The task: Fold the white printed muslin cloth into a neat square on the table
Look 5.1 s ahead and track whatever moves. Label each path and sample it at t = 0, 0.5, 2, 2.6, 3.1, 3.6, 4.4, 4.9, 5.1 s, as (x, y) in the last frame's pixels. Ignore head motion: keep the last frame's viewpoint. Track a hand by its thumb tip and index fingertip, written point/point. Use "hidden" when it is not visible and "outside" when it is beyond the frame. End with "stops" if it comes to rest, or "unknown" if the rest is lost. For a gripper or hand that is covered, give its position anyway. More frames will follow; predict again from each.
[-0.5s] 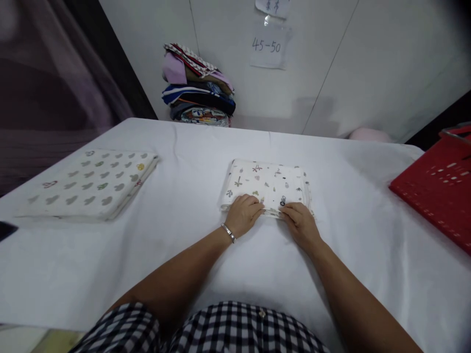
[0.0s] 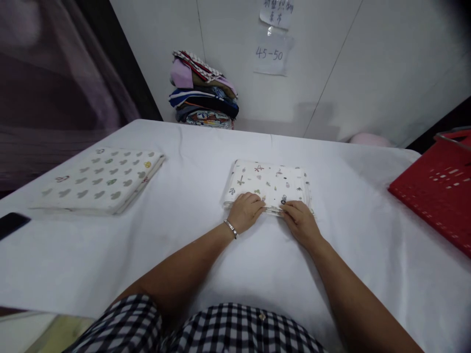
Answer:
left hand: (266, 208)/(264, 207) (264, 207)/(262, 207) (234, 204)/(236, 204) (235, 207)/(237, 203) (230, 206)/(234, 202) (226, 206)/(233, 203) (235, 206)/(241, 204) stops
right hand: (283, 213)/(278, 208) (284, 212)/(278, 208) (262, 208)/(258, 205) (262, 211)/(258, 205) (265, 211)/(257, 205) (267, 212)/(257, 204) (274, 215)/(265, 208) (317, 206)/(315, 209) (312, 205)/(314, 214)

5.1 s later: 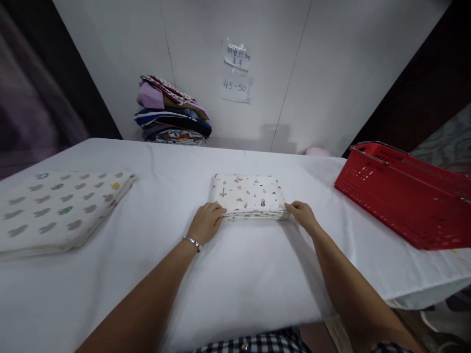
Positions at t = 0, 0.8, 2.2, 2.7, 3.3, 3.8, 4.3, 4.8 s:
white muslin cloth with small prints: (247, 195) (248, 195) (246, 198) (240, 201) (238, 210) stops
left hand: (221, 216)/(227, 213) (221, 216)/(227, 212) (207, 210)/(215, 205) (245, 239)/(258, 230) (194, 240)/(214, 233) (225, 241)/(226, 239) (233, 241)/(234, 240) (233, 241)/(233, 240)
right hand: (286, 204)/(289, 212) (285, 210)/(289, 214) (273, 221)/(274, 211) (286, 203)/(281, 191) (280, 234)/(275, 230) (271, 236)/(265, 233) (270, 235)/(265, 236) (269, 239)/(262, 236)

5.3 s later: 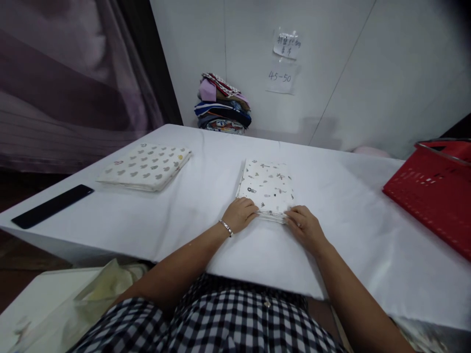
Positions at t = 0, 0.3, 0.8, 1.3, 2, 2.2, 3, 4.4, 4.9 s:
left hand: (258, 214)/(257, 212) (258, 213)/(257, 213) (257, 214)/(257, 213) (256, 214)/(258, 214) (238, 211)/(241, 206) (236, 210)/(242, 205) (235, 212)/(233, 210) stops
right hand: (288, 219)/(283, 214) (290, 218)/(284, 214) (297, 221)/(290, 212) (299, 223)/(296, 218) (277, 218)/(270, 213) (262, 214)/(258, 212) (243, 207)/(242, 212) (238, 211)/(239, 212) (237, 212)/(240, 213)

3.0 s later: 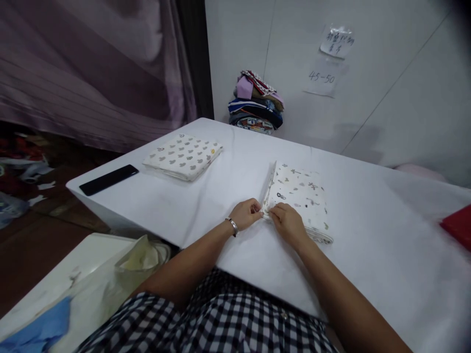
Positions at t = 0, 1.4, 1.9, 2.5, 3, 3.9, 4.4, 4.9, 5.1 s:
white muslin cloth with small prints: (297, 198) (297, 198) (297, 198) (294, 196) (299, 199) (310, 204) stops
left hand: (263, 214)/(260, 212) (260, 214)/(260, 212) (259, 213)/(260, 212) (262, 211)/(259, 211) (267, 218)/(266, 213) (281, 202)/(286, 204) (279, 201)/(281, 207) (280, 200)/(281, 203) (278, 200)/(279, 203)
right hand: (272, 212)/(269, 216) (265, 215)/(266, 216) (265, 215)/(266, 217) (306, 236)/(299, 225) (328, 236)/(319, 227) (289, 225)/(291, 230) stops

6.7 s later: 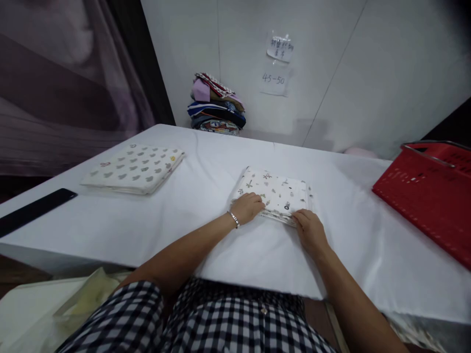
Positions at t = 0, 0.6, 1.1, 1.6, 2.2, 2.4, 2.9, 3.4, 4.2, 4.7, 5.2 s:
left hand: (263, 208)/(263, 209) (263, 210)/(264, 209) (260, 211)/(261, 208) (250, 207)/(251, 205) (237, 203)/(240, 201) (243, 206)/(245, 200) (250, 207)/(252, 204) (252, 210)/(253, 204) (254, 210)/(257, 207) (261, 212)/(264, 212) (260, 212)/(266, 212)
right hand: (296, 217)/(290, 216) (293, 222)/(288, 217) (292, 223)/(289, 217) (293, 223)/(289, 219) (272, 215)/(269, 211) (270, 214)/(267, 211) (274, 215)/(269, 209) (275, 218)/(268, 209) (279, 220)/(268, 207) (287, 224)/(279, 211) (303, 229)/(293, 216)

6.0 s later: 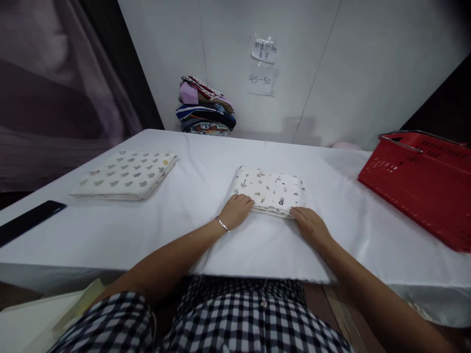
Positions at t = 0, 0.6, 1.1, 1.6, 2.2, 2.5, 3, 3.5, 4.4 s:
left hand: (249, 208)/(255, 206) (246, 207)/(248, 205) (239, 209)/(241, 206) (242, 210)/(244, 206) (253, 207)/(251, 208) (258, 207)/(256, 210) (259, 209)/(257, 209) (258, 206)/(254, 209) (259, 209)/(258, 207)
right hand: (300, 217)/(290, 210) (282, 208)/(275, 205) (254, 208)/(250, 207) (253, 207)/(248, 207) (286, 208)/(280, 206) (284, 207)/(279, 209) (285, 210)/(278, 207) (285, 208)/(279, 205) (294, 210)/(286, 203)

